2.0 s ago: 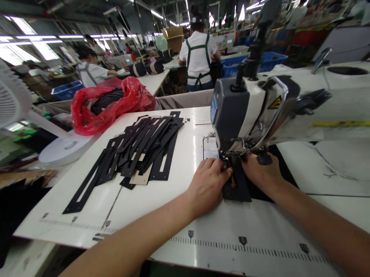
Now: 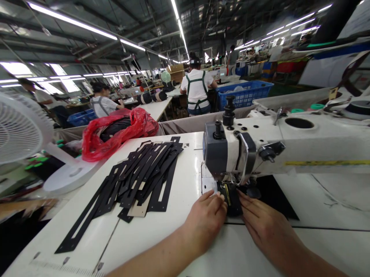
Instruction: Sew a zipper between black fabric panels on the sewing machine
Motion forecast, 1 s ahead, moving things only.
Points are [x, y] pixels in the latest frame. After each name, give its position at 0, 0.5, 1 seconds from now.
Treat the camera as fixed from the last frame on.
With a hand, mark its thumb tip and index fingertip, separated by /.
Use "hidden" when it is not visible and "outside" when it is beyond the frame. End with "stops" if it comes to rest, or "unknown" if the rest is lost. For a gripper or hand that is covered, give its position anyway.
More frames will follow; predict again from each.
black fabric panel with gold zipper: [249, 191] [241, 187] [237, 188]
left hand: [226, 207]/[228, 207] [224, 198]/[225, 198] [222, 196]/[224, 198]
right hand: [246, 211]/[233, 205] [244, 198]/[235, 202] [241, 191]/[234, 193]

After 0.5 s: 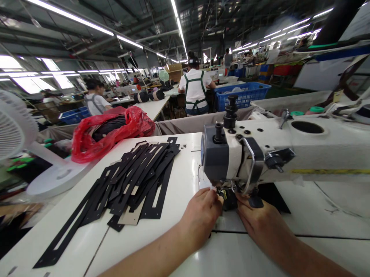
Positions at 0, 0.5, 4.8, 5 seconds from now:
black fabric panel with gold zipper: [240, 192] [236, 193] [279, 238] [278, 222]
left hand: [222, 204]/[223, 204] [220, 202]/[222, 204] [220, 209]/[224, 203] [214, 199]/[218, 197]
right hand: [243, 204]/[233, 209] [240, 196]/[232, 199] unknown

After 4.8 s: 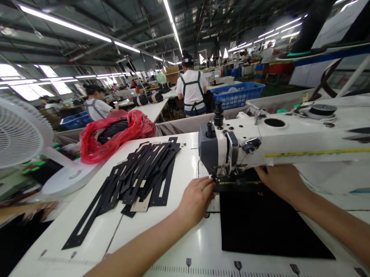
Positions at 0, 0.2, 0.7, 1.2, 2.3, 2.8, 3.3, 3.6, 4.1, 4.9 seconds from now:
black fabric panel with gold zipper: [263, 212] [262, 200] [264, 201] [266, 202] [265, 201] [260, 199] [261, 196] [262, 195] [242, 206] [248, 224]
left hand: [217, 194]/[220, 189] [212, 187]/[215, 185] [216, 191]/[220, 189] [216, 191]/[219, 188] [217, 192]/[219, 189] [216, 188]/[218, 187] [215, 186]/[218, 188] [216, 186]/[217, 187] [217, 196]/[218, 191] [227, 208]/[238, 205]

